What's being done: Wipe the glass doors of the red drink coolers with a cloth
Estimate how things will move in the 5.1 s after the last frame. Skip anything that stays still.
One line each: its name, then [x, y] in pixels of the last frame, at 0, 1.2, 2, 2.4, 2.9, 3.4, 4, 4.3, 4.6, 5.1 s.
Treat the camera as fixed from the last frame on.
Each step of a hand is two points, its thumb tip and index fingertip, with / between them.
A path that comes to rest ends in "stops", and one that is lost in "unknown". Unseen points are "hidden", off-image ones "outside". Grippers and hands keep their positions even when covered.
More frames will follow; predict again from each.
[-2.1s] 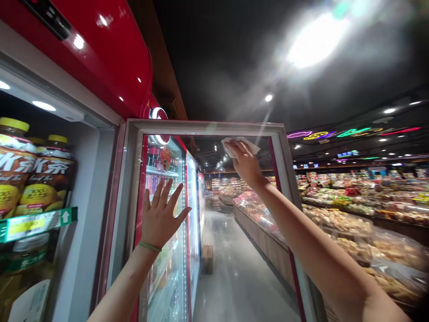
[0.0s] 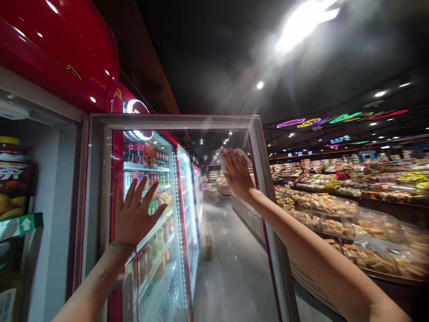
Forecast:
white wiping cloth: [234, 159] [207, 152] [199, 149] [183, 151] [177, 151] [170, 139] [135, 155] [129, 161] [124, 158] [142, 156]
left hand: [163, 202]/[158, 182] [164, 203]/[157, 182] [164, 202]/[156, 183] [163, 203]/[153, 187] [160, 207]/[152, 194] [150, 227]/[147, 211] [150, 228]/[145, 211] [148, 231]/[143, 213] [146, 232]/[141, 214] [138, 236]/[133, 220]
right hand: [232, 165]/[228, 149] [206, 163]/[197, 151] [195, 163]/[184, 150] [180, 166]/[166, 153] [172, 167]/[155, 157] [161, 157]/[146, 146] [127, 173]/[106, 168] [125, 177]/[104, 171] [124, 175]/[105, 165] [133, 173]/[116, 159]

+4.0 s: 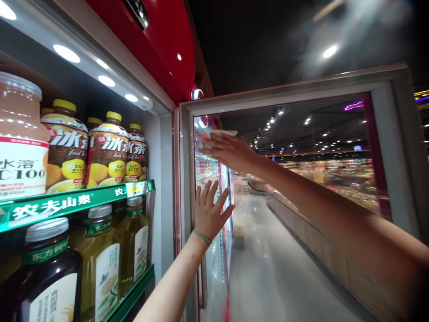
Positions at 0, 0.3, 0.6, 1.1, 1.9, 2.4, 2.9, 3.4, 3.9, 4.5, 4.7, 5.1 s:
white wiping cloth: [219, 138] [215, 142] [213, 139] [231, 137] [211, 153] [230, 159] [246, 171] [295, 166] [251, 197] [214, 188] [224, 176] [229, 190]
left hand: [230, 204]/[229, 189] [231, 206]/[229, 190] [229, 207]/[227, 190] [225, 209]/[221, 195] [215, 218]/[217, 208] [214, 219]/[217, 210] [214, 219]/[220, 208] [221, 220]/[224, 205] [213, 220]/[219, 208] [187, 211]/[192, 198] [188, 212]/[192, 200] [189, 214]/[194, 204]
right hand: [211, 154]/[196, 149] [210, 157]/[195, 151] [211, 155]/[197, 146] [219, 154]/[206, 141] [205, 171]/[195, 161] [223, 174]/[207, 163] [242, 181]/[234, 162] [268, 181]/[264, 161] [247, 205]/[233, 188] [214, 198]/[196, 187] [212, 193]/[196, 182] [223, 206]/[206, 194]

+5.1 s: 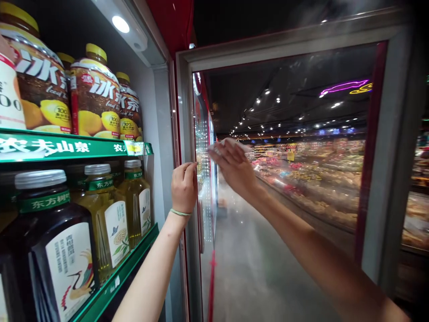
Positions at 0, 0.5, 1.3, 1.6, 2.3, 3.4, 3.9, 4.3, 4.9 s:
white wiping cloth: [231, 149] [259, 151] [287, 147] [313, 141] [372, 138] [337, 171] [375, 166] [381, 172] [358, 187]
left hand: [194, 173]/[198, 164] [215, 181]/[221, 167] [260, 170]/[265, 154] [270, 165]/[275, 148] [303, 157]/[308, 140] [304, 191]/[314, 170] [302, 194]/[311, 174] [302, 197]/[308, 178] [302, 200]/[308, 180]
right hand: [225, 166]/[209, 154] [249, 165]/[238, 151] [280, 153]/[275, 135] [299, 149]/[294, 130] [346, 143]/[349, 119] [328, 180]/[329, 159] [340, 182]/[350, 161] [340, 183]/[354, 161] [336, 203]/[346, 183]

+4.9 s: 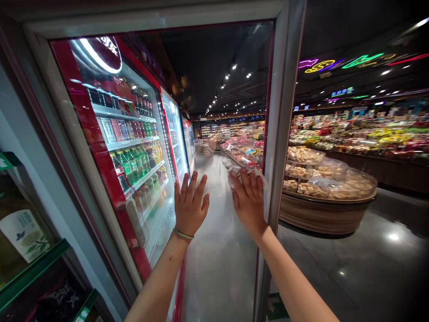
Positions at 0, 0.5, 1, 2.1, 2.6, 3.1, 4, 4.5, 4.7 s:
white wiping cloth: [246, 178] [242, 182] [214, 178] [231, 174] [254, 185] [211, 192] [216, 168] [197, 156] [186, 177]
left hand: [206, 194]/[206, 177] [200, 202]/[201, 187] [189, 205]/[185, 189] unknown
right hand: [234, 192]/[233, 178] [227, 189]/[226, 172] [209, 190]/[199, 175] [219, 188]/[215, 171] [233, 193]/[235, 177] [210, 199]/[198, 188] [203, 181]/[188, 169] [191, 179]/[171, 169] [181, 187]/[159, 182]

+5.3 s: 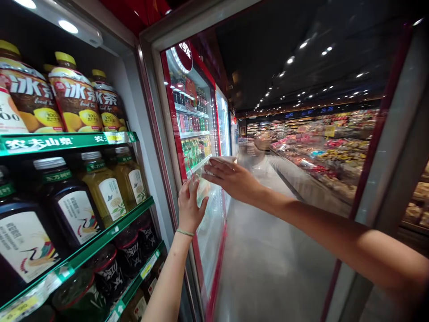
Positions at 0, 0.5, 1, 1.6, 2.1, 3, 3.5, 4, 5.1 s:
white wiping cloth: [221, 164] [215, 130] [185, 171] [188, 184] [223, 179] [280, 183] [297, 194] [342, 193] [354, 213]
left hand: [205, 197]/[198, 181] [200, 201]/[193, 185] [199, 209]/[196, 191] [191, 212]/[188, 198] [194, 209]/[193, 195] [220, 210]/[222, 195] [235, 213]/[241, 199] [259, 219]/[270, 207] [259, 222]/[268, 209]
right hand: [223, 169]/[205, 162] [205, 156]/[190, 149] [189, 171]/[175, 169] [192, 187]/[179, 183] [219, 193]/[204, 184] [261, 195]/[251, 180] [287, 202]/[284, 185] [312, 208]/[312, 189] [314, 225]/[316, 205]

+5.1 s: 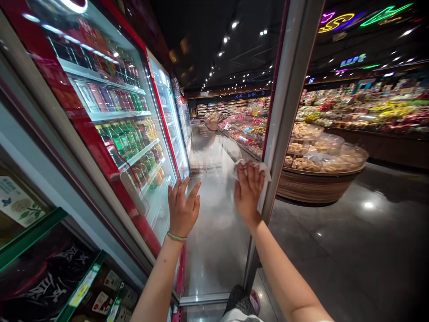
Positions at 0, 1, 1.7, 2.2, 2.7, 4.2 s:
white wiping cloth: [253, 171] [206, 183] [191, 185] [187, 179] [193, 188] [180, 178]
left hand: [195, 197]/[200, 184] [176, 204]/[175, 189] [169, 205]/[166, 190] [163, 206]/[159, 191] [162, 206]/[158, 191] [149, 211]/[143, 196]
right hand: [234, 186]/[232, 171] [207, 195]/[194, 186] [195, 194]/[179, 186] [188, 196]/[171, 186] [193, 196]/[175, 187] [174, 195]/[155, 189]

